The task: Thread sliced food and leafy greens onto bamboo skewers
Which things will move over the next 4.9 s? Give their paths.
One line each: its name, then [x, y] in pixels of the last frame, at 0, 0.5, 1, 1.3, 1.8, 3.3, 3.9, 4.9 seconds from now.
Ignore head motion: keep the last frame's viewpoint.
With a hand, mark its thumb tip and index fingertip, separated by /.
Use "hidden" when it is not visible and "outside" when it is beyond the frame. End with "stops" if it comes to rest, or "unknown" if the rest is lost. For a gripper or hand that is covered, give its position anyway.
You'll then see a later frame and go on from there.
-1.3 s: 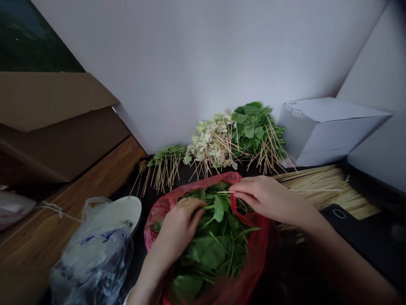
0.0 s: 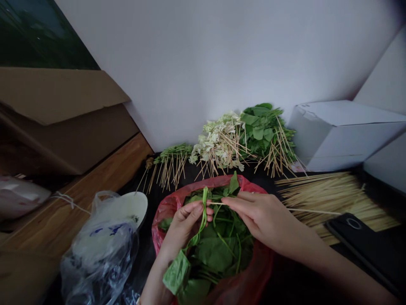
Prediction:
bamboo skewer: [273, 208] [273, 212] [270, 218] [271, 176] [284, 173] [260, 195] [256, 205] [261, 199]
leafy green stem: [200, 230] [202, 231] [207, 236] [229, 193] [245, 169] [220, 190] [221, 204] [214, 206]
leafy green stem: hidden hidden hidden hidden hidden [196, 200] [209, 228] [183, 213]
left hand: [205, 206]/[210, 206] [209, 210]/[210, 206] [214, 212]/[216, 213] [203, 203]/[205, 200] [200, 215]/[206, 213] [196, 202]/[192, 198] [212, 226]/[210, 227] [185, 200]/[184, 194]
right hand: [238, 207]/[223, 208] [236, 210]/[222, 212] [232, 214]/[222, 219] [255, 181]/[246, 184] [272, 166]/[263, 167] [243, 191]/[243, 200] [233, 195]/[232, 204] [245, 197]/[241, 205]

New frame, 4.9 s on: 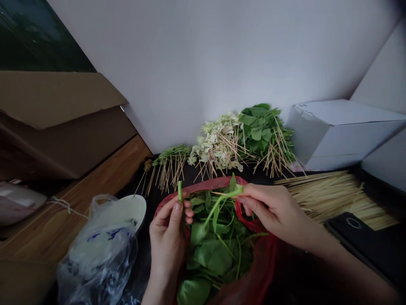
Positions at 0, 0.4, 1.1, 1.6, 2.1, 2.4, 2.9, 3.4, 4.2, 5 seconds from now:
bamboo skewer: [260, 202] [258, 207] [262, 212] [266, 215] [263, 215] [260, 207] [264, 182] [260, 195] [259, 201] [255, 201]
leafy green stem: [213, 209] [210, 216] [210, 221] [212, 221] [215, 223] [218, 218] [228, 202] [224, 206] [217, 216] [225, 229]
leafy green stem: [182, 216] [198, 221] [198, 219] [200, 219] [209, 223] [214, 219] [224, 204] [222, 205] [213, 216] [221, 229]
bare green stem: hidden hidden hidden hidden hidden hidden hidden [192, 206] [195, 209] [199, 228]
left hand: [183, 203]/[183, 196] [200, 207]/[201, 201] [202, 208]/[201, 203] [205, 210]/[206, 205] [216, 216]/[216, 211] [209, 216]/[212, 207] [206, 221]/[210, 222] [184, 200]/[183, 202] [181, 212]/[184, 208] [169, 203]/[211, 212]
right hand: [245, 200]/[240, 208] [234, 204]/[223, 207] [233, 208]/[221, 213] [234, 210]/[222, 215] [228, 211]/[221, 218] [235, 203]/[229, 209] [248, 190]/[242, 195] [245, 192]/[240, 200] [233, 203]/[231, 212] [236, 213]/[229, 222]

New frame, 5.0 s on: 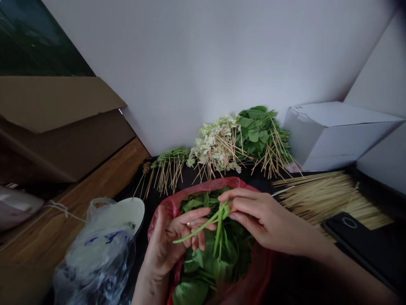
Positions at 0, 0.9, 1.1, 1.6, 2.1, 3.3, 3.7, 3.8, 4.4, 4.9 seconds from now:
bamboo skewer: [251, 202] [248, 197] [252, 204] [253, 207] [255, 210] [246, 203] [280, 171] [291, 166] [285, 172] [288, 167]
leafy green stem: [221, 230] [218, 221] [213, 216] [213, 216] [213, 217] [206, 221] [242, 174] [265, 169] [244, 179] [255, 173]
leafy green stem: [218, 230] [214, 222] [209, 216] [209, 216] [209, 218] [203, 221] [239, 175] [261, 171] [241, 181] [251, 175]
bare green stem: [197, 230] [198, 214] [196, 211] [196, 213] [196, 214] [198, 218] [238, 179] [265, 175] [243, 185] [256, 175]
left hand: [167, 206]/[208, 214] [199, 212]/[204, 208] [196, 209]/[202, 205] [198, 213]/[200, 203] [199, 212]/[199, 206] [205, 217]/[208, 217] [204, 215]/[208, 210] [208, 215]/[217, 213] [213, 203]/[218, 202] [188, 243]/[195, 225]
right hand: [233, 214]/[226, 223] [235, 204]/[231, 213] [231, 203]/[224, 209] [228, 206]/[219, 210] [229, 209]/[219, 213] [232, 203]/[221, 207] [268, 168]/[258, 168] [278, 160]/[267, 162] [267, 169]/[257, 171] [273, 161]/[265, 164]

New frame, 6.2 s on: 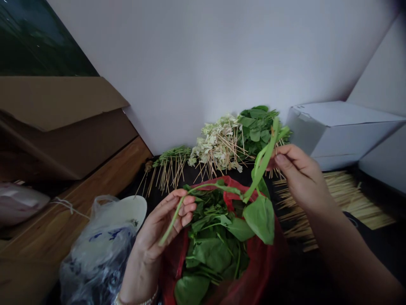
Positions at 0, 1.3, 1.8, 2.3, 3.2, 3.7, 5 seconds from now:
bamboo skewer: [292, 164] [248, 192] [245, 200] [247, 201] [248, 201] [247, 203] [265, 195]
leafy green stem: [261, 161] [216, 211] [212, 213] [212, 213] [211, 213] [210, 215] [237, 225]
leafy green stem: [258, 163] [213, 212] [208, 213] [208, 213] [208, 213] [207, 215] [233, 225]
bare green stem: [263, 165] [211, 209] [204, 211] [203, 211] [203, 211] [203, 213] [230, 231]
long green stem: [193, 190] [188, 227] [189, 226] [190, 225] [192, 226] [194, 226] [235, 239]
left hand: [183, 203]/[184, 194] [194, 198]/[199, 192] [194, 200]/[194, 194] [194, 200]/[192, 195] [196, 201]/[196, 197] [201, 204]/[199, 201] [182, 199]/[186, 199]
right hand: [275, 156]/[268, 160] [239, 192]/[237, 200] [232, 200]/[228, 206] [232, 200]/[228, 206] [232, 201]/[227, 207] [230, 203]/[227, 210] [251, 197]/[245, 205]

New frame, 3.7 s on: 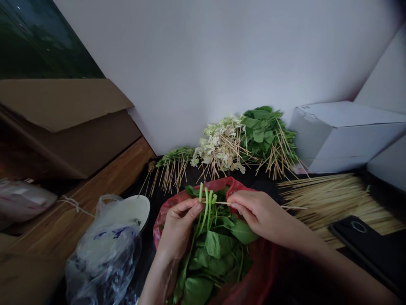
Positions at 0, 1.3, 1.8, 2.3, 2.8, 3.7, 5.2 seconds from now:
bamboo skewer: [251, 205] [269, 197] [263, 197] [246, 202] [246, 202] [246, 205] [273, 192]
leafy green stem: [213, 216] [241, 227] [235, 225] [218, 220] [217, 220] [216, 222] [244, 224]
leafy green stem: [209, 216] [237, 227] [233, 225] [215, 221] [213, 222] [212, 222] [240, 225]
bare green stem: [206, 213] [233, 233] [229, 232] [211, 220] [211, 220] [210, 220] [240, 226]
long green stem: [197, 227] [239, 241] [232, 238] [209, 224] [208, 224] [207, 223] [248, 243]
thin stem with broad leaf: hidden [180, 186] [186, 230] [200, 224] [199, 224] [197, 222] [230, 255]
left hand: [204, 205]/[202, 202] [185, 200]/[189, 199] [189, 202]/[192, 206] [202, 210]/[200, 202] [199, 208]/[200, 205] [200, 207]/[198, 205] [220, 220]/[225, 220]
right hand: [233, 204]/[230, 212] [255, 199]/[249, 207] [249, 200]/[246, 209] [238, 203]/[235, 211] [236, 204]/[232, 211] [236, 205]/[231, 212] [256, 201]/[251, 209]

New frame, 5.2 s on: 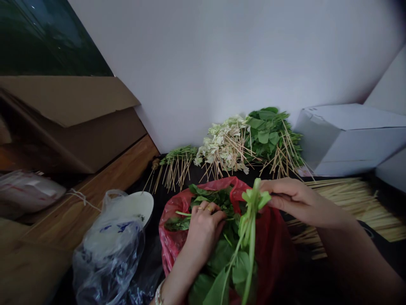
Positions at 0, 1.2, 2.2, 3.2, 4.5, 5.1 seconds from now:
bamboo skewer: [279, 191] [252, 202] [248, 197] [249, 200] [252, 206] [290, 204]
leafy green stem: [249, 222] [226, 220] [225, 214] [222, 215] [218, 217] [254, 236]
leafy green stem: [245, 223] [223, 220] [221, 215] [219, 215] [215, 217] [250, 236]
bare green stem: [244, 225] [220, 216] [218, 214] [216, 215] [212, 216] [247, 238]
long green stem: [252, 241] [219, 226] [216, 218] [212, 218] [208, 218] [255, 255]
thin stem with broad leaf: [235, 252] [209, 228] [211, 219] [209, 219] [206, 220] [240, 254]
small leafy green sprig: [189, 215] [194, 197] [207, 205] [204, 203] [204, 206] [246, 234]
left hand: [222, 219]/[228, 218] [191, 196]/[189, 193] [210, 210]/[206, 198] [206, 205]/[202, 199] [206, 205]/[204, 204] [215, 224]/[221, 222]
right hand: [261, 200]/[256, 208] [246, 203]/[242, 212] [243, 198]/[241, 206] [242, 201]/[239, 209] [238, 204]/[234, 213] [268, 210]/[262, 219]

